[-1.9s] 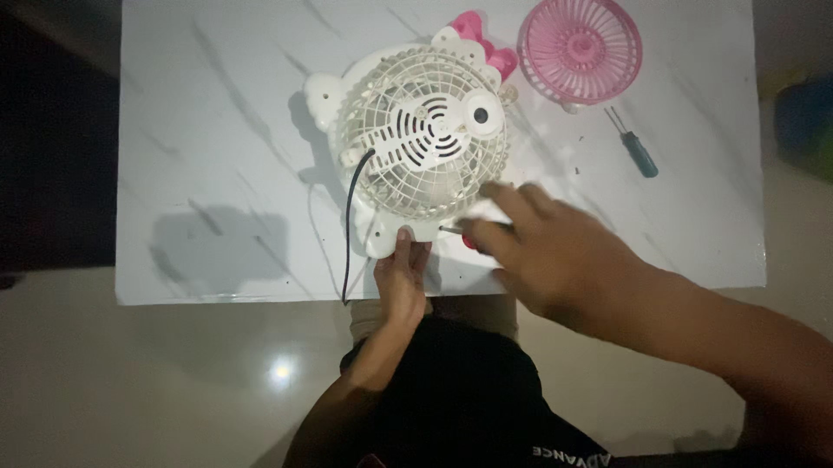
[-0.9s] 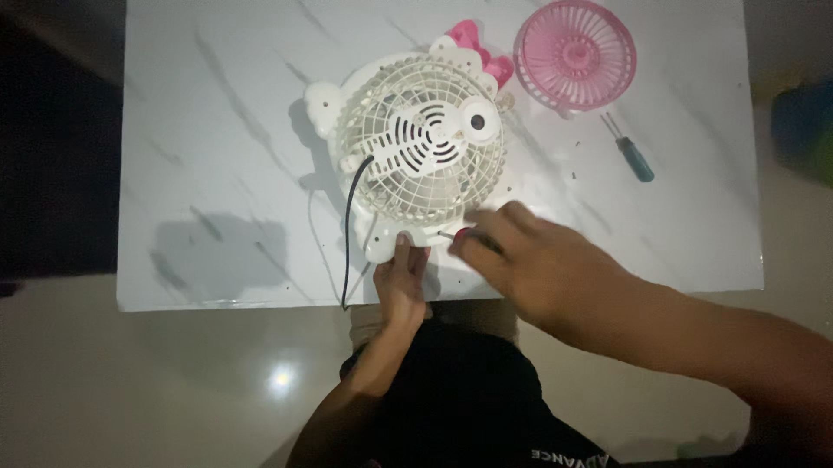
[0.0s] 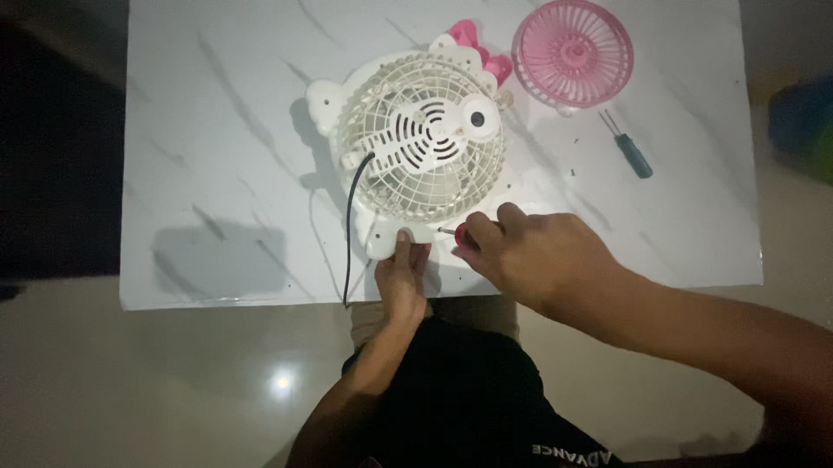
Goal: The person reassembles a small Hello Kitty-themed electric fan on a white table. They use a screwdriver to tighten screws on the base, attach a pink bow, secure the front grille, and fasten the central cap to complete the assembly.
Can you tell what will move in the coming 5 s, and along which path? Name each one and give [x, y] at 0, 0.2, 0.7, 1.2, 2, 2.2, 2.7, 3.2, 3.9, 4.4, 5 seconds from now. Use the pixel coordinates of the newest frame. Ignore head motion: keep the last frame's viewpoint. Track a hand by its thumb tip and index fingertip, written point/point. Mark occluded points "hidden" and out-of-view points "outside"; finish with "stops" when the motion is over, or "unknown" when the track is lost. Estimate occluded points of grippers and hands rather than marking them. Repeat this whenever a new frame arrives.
white Hello Kitty fan: [419, 139] [418, 141] [418, 141] [412, 144] [403, 138] [398, 139] [397, 140] [408, 141] [411, 146] stops
red and black screwdriver: [465, 235] [467, 232] [466, 233] [477, 241] [561, 230] [578, 228] [583, 213] [555, 215] [540, 218] [530, 240] [516, 230]
left hand: [401, 238]/[411, 234] [401, 235]/[413, 236] [400, 235]/[409, 230] [397, 234]/[406, 232] [396, 237]/[402, 229] [382, 237]/[382, 230] [461, 226]/[471, 223] [462, 233]/[466, 242] [463, 233]/[468, 237] stops
right hand: [475, 260]/[480, 233] [508, 270]/[463, 229] [508, 259]/[464, 225] [486, 277]/[501, 239] [572, 257]/[573, 226] [592, 256]/[592, 219] [590, 237]/[597, 205] [564, 241]/[566, 206] [548, 242]/[552, 206] [551, 273]/[526, 232] [505, 257]/[493, 195]

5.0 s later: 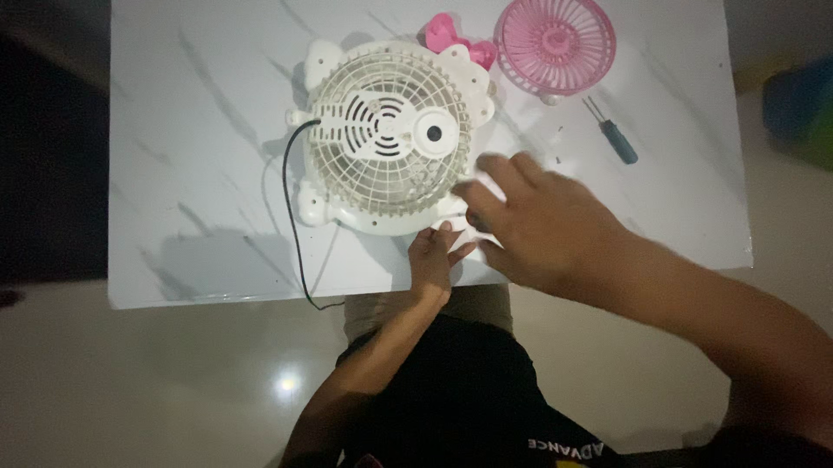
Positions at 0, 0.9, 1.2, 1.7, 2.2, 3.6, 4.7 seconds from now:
red and black screwdriver: [476, 220] [489, 198] hidden hidden hidden hidden [471, 215]
right hand: [466, 247]/[452, 184] [480, 232]/[496, 208] [484, 234]/[500, 213] [485, 258]/[462, 228] [487, 245]/[474, 210] [504, 274]/[456, 233] [504, 263]/[455, 219]

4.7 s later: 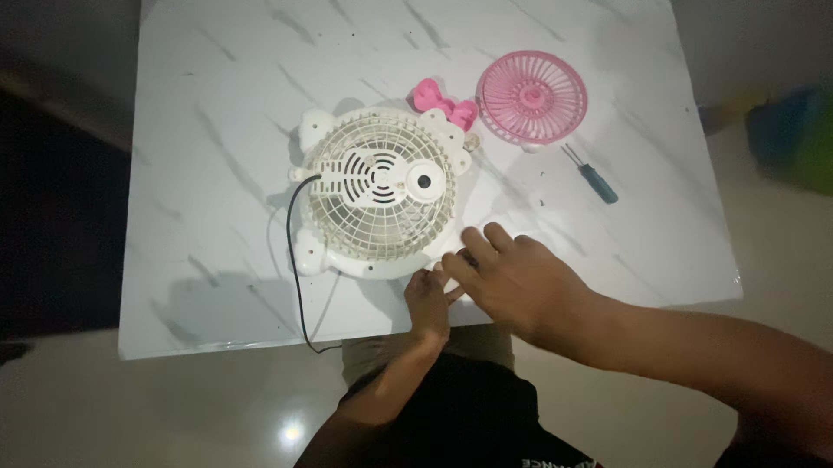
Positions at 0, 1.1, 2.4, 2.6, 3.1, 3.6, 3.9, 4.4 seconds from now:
red and black screwdriver: [466, 256] [467, 253] [464, 257] [463, 257] [453, 257] [476, 246] [590, 174] [535, 165]
left hand: [436, 265]/[444, 266] [438, 267]/[444, 266] [438, 265]/[444, 264] [438, 263]/[443, 267] [438, 265]/[443, 266] [438, 264]/[445, 268] [437, 266]/[444, 270] [395, 293]/[399, 295]
right hand: [499, 298]/[452, 260] [486, 285]/[459, 256] [495, 285]/[469, 265] [481, 281]/[484, 256] [484, 273]/[484, 258] [483, 266]/[486, 247] [625, 173]/[605, 145] [509, 187]/[520, 168]

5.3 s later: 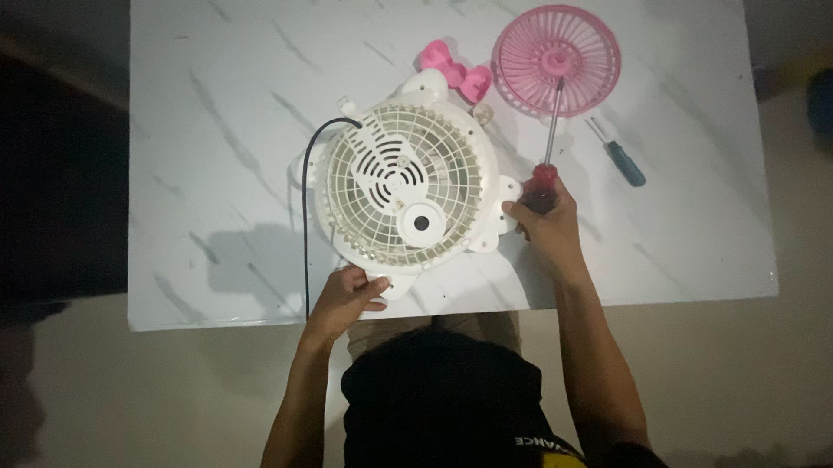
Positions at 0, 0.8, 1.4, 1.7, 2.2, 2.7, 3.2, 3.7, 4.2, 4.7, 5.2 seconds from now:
white Hello Kitty fan: [404, 190] [402, 190] [411, 191] [416, 194] [415, 185] [410, 189] [410, 189] [408, 187] [424, 178] [433, 186] [429, 191]
red and black screwdriver: [544, 173] [543, 162] [532, 200] [519, 197] [527, 212] stops
pink plastic bow: [454, 72] [454, 72] [454, 72] [454, 72] [454, 72] [454, 72] [451, 72] [537, 132] [553, 225] [511, 226] [501, 236]
left hand: [388, 278]/[386, 277] [384, 278]/[383, 278] [393, 287]/[386, 292] [399, 287]/[388, 295] [370, 275]/[365, 277] [482, 337]/[473, 345] [475, 290]/[475, 279] [475, 253]/[484, 245] [484, 238]/[490, 232] [497, 248]/[507, 247] [484, 255]/[491, 260]
right hand: [506, 206]/[521, 190] [504, 193]/[521, 180] [545, 220]/[558, 203] [531, 219]/[552, 193] [582, 203]/[581, 189] [526, 88]/[529, 77] [482, 77]/[491, 73] [583, 117]/[594, 111] [591, 242]/[589, 239] [550, 237]/[542, 216] [535, 235]/[518, 214]

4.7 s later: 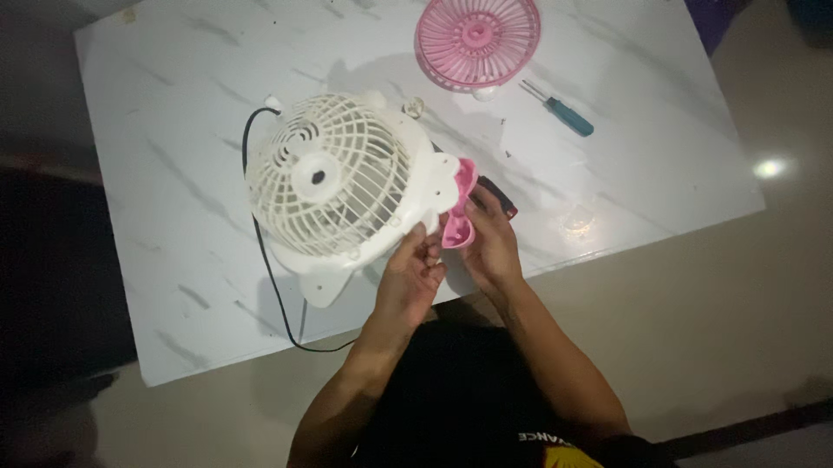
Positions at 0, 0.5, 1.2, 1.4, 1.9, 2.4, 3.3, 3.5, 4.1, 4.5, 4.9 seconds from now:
white Hello Kitty fan: [338, 185] [342, 191] [342, 194] [336, 192] [337, 192] [338, 190] [283, 190] [306, 198] [298, 218] [296, 202] [312, 208]
pink plastic bow: [461, 205] [456, 217] [454, 217] [457, 196] [454, 200] [455, 193] [468, 154] [455, 132] [405, 119] [403, 123] [380, 136]
left hand: [419, 228]/[432, 225] [414, 238]/[426, 241] [412, 247]/[424, 250] [411, 247]/[418, 252] [406, 245]/[416, 251] [439, 288]/[428, 275] [247, 292]/[203, 282] [218, 271]/[197, 254] [253, 245]/[188, 216] [239, 211]/[203, 199] [244, 205]/[215, 201]
right hand: [472, 205]/[466, 187] [461, 207]/[448, 192] [453, 211]/[459, 191] [459, 207]/[454, 190] [449, 220]/[448, 205] [429, 208]/[431, 184] [437, 177]/[417, 135] [425, 151]/[410, 120] [360, 148]/[342, 120] [358, 159]/[374, 63] [342, 134]/[328, 108]

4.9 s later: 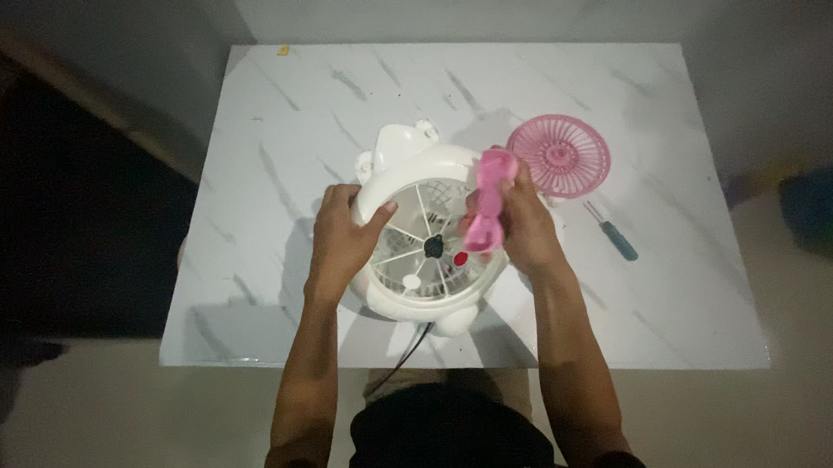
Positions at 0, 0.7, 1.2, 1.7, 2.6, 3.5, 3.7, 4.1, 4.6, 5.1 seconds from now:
white Hello Kitty fan: [427, 231] [424, 249] [424, 252] [423, 253] [422, 255] [410, 221] [413, 233] stops
pink plastic bow: [489, 200] [449, 172] [437, 173] [436, 177] [435, 182] [426, 292] [442, 321] [450, 333] [452, 338] [447, 324]
left hand: [392, 207]/[363, 198] [414, 235]/[385, 186] [415, 237]/[383, 194] [413, 200]/[385, 158] [415, 195]/[389, 170] [411, 296]/[379, 267] [408, 308]/[395, 294] [407, 312]/[407, 312] [410, 344]/[403, 332] [421, 337]/[397, 299]
right hand: [509, 179]/[491, 162] [469, 149]/[479, 132] [460, 167]/[475, 143] [459, 175]/[473, 136] [466, 177]/[473, 142] [460, 317]/[485, 247] [470, 328]/[485, 256] [469, 321]/[484, 267] [469, 343]/[487, 270] [479, 318]/[480, 255]

